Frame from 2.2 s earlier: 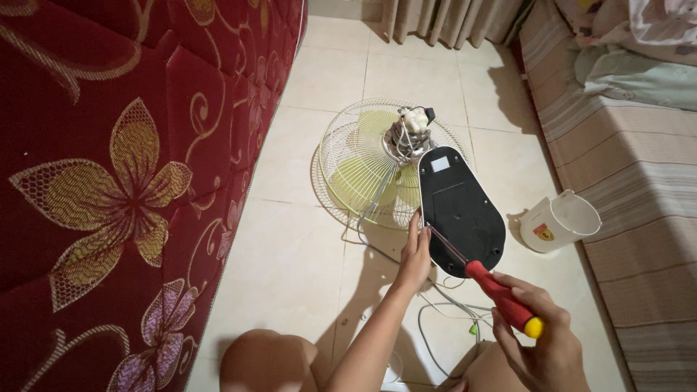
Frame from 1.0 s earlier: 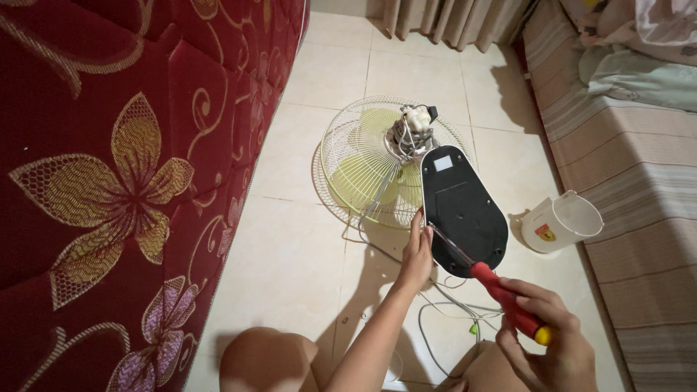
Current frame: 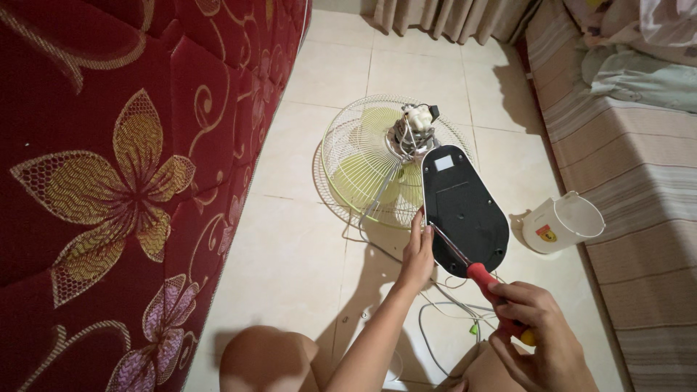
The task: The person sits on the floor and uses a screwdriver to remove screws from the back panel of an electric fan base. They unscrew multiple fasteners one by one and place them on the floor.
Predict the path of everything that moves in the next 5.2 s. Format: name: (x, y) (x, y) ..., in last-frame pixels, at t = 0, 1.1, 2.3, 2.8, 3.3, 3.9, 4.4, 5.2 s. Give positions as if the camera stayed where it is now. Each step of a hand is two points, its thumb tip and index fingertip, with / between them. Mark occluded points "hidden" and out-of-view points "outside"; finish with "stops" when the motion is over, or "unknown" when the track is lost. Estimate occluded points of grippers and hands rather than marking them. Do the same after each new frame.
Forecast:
red screwdriver with yellow cap: (486, 281) (487, 280) (484, 273) (477, 264) (479, 261) (479, 254) (472, 258) (468, 259)
left hand: (428, 227)/(423, 208) (427, 224)/(423, 204) (429, 226)/(424, 207) (430, 228)/(423, 209) (432, 228)/(421, 206) (429, 229)/(422, 211) (425, 227)/(420, 212) (455, 247)/(423, 205)
right hand: (490, 329)/(506, 305) (492, 329)/(509, 307) (488, 300)/(520, 283) (486, 296)/(497, 277) (499, 278)/(520, 260) (500, 278)/(508, 259) (491, 296)/(485, 263) (485, 283)/(500, 255)

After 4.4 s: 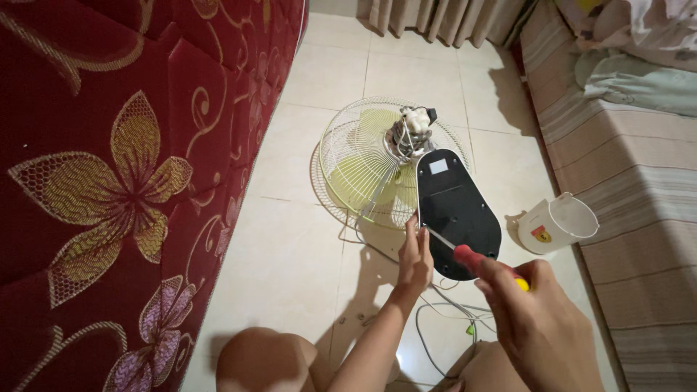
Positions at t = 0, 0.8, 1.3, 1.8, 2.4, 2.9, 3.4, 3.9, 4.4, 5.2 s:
left hand: (423, 228)/(418, 213) (453, 248)/(421, 206) stops
right hand: (488, 296)/(483, 263) (482, 283)/(497, 255) (491, 279)/(501, 249) (479, 290)/(504, 268) (485, 301)/(498, 266) (487, 294)/(510, 254) (499, 281)/(517, 266) (489, 278)/(503, 259) (479, 296)/(485, 256) (491, 288)/(512, 286)

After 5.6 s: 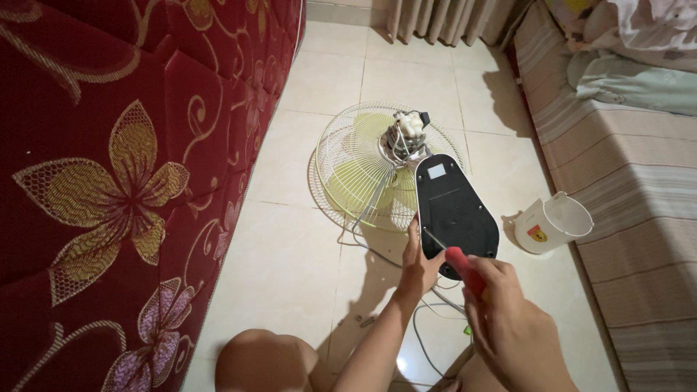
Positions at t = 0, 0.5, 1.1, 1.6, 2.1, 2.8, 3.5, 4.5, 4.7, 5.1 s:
red screwdriver with yellow cap: (456, 258) (459, 259) (455, 256) (461, 258) (466, 265) (459, 261) (447, 277) (448, 270) (451, 274) (452, 275)
right hand: (468, 298)/(481, 262) (474, 295)/(488, 260) (465, 296)/(477, 254) (470, 280)/(514, 246) (497, 277)/(509, 280) (474, 271)/(496, 276) (449, 322)/(457, 294) (458, 313)/(464, 278) (455, 299)/(482, 303) (453, 297)/(478, 279)

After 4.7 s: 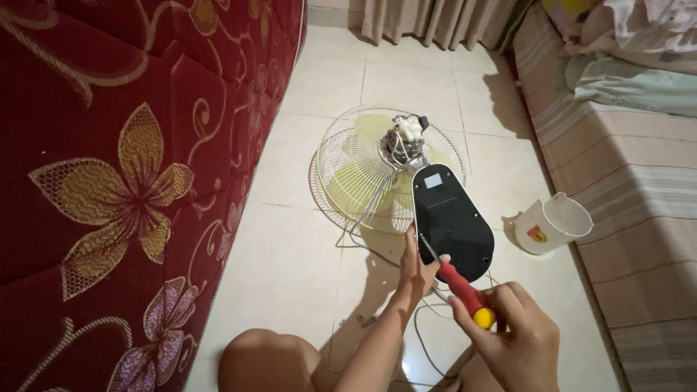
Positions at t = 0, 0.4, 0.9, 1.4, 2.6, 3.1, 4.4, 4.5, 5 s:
electric fan with black base panel: (433, 199) (434, 200) (434, 200) (435, 201) (435, 198) (435, 198) (426, 185) (421, 184) (416, 190)
red screwdriver with yellow cap: (451, 275) (452, 275) (447, 272) (445, 272) (451, 266) (444, 260) (463, 311) (448, 305) (413, 298)
small metal screw: (421, 236) (423, 236) (424, 237) (424, 238) (423, 234) (421, 232) (410, 215) stops
left hand: (447, 257)/(416, 221) (449, 258)/(416, 221) (448, 258)/(417, 221) (448, 257)/(422, 220) (446, 257)/(418, 224) (445, 257)/(414, 225) (425, 243)/(412, 227) (419, 241)/(408, 235) (421, 247)/(406, 227)
right hand: (456, 300)/(482, 304) (454, 298)/(478, 280) (472, 325)/(452, 295) (464, 318)/(459, 287) (443, 301)/(465, 277) (432, 298)/(457, 271) (460, 342)/(464, 326) (446, 339)/(447, 327) (383, 333)/(383, 318)

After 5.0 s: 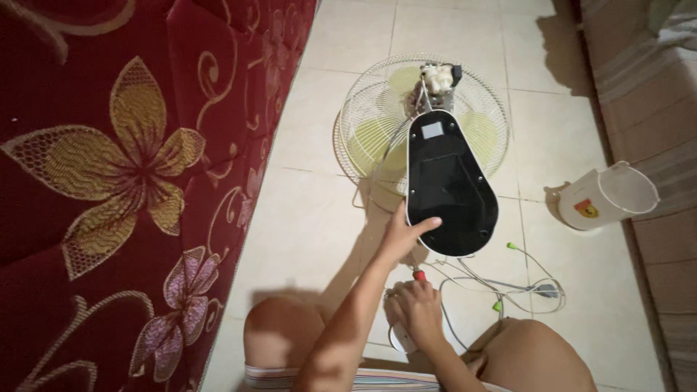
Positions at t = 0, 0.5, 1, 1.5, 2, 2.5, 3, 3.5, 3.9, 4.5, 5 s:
electric fan with black base panel: (437, 158) (444, 162) (447, 157) (446, 159) (444, 147) (446, 147) (451, 149) (452, 149) (450, 149) (449, 150) (451, 144)
red screwdriver with yellow cap: (419, 277) (408, 293) (408, 293) (408, 293) (408, 293) (408, 293) (408, 293) (408, 293) (408, 293) (408, 293) (463, 312)
small metal screw: hidden hidden hidden hidden (487, 254) (511, 231) (503, 226) (507, 221) (506, 226) (501, 224) (501, 224)
left hand: (438, 221)/(424, 199) (438, 217)/(426, 198) (435, 213)/(427, 195) (437, 219)/(425, 198) (441, 211)/(441, 199) (456, 216)/(446, 201) (458, 218)/(446, 202) (459, 219)/(445, 201) (459, 217)/(445, 201) (459, 218)/(445, 200) (455, 214)/(435, 196)
right hand: (396, 306)/(396, 290) (369, 299)/(373, 284) (371, 298)/(371, 283) (376, 301)/(377, 296) (485, 266)/(489, 257) (513, 236)/(543, 231) (504, 228)/(531, 216) (512, 229)/(518, 216) (511, 231)/(521, 218) (422, 295)/(434, 291) (456, 326)/(466, 311)

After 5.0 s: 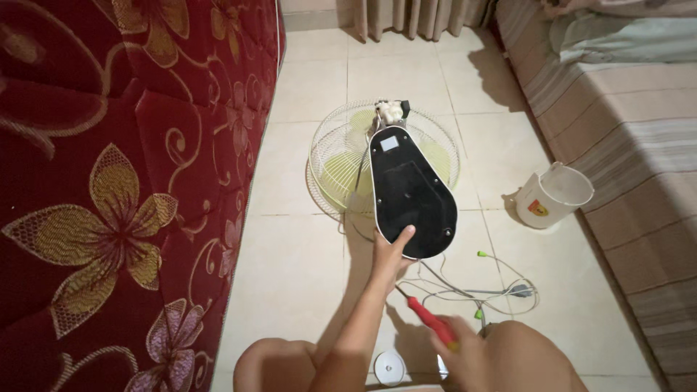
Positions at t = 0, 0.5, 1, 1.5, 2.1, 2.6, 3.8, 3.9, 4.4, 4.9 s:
red screwdriver with yellow cap: (423, 313) (532, 332) (467, 288) (454, 282) (466, 285) (463, 283) (461, 283) (460, 283) (456, 280) (387, 252)
right hand: (436, 335)/(444, 319) (556, 354)/(577, 340) (511, 322)/(530, 302) (508, 318)/(528, 298) (513, 326)/(525, 308) (510, 326)/(521, 307) (509, 324)/(522, 305) (508, 324)/(521, 306) (509, 319)/(525, 302) (498, 290)/(504, 271)

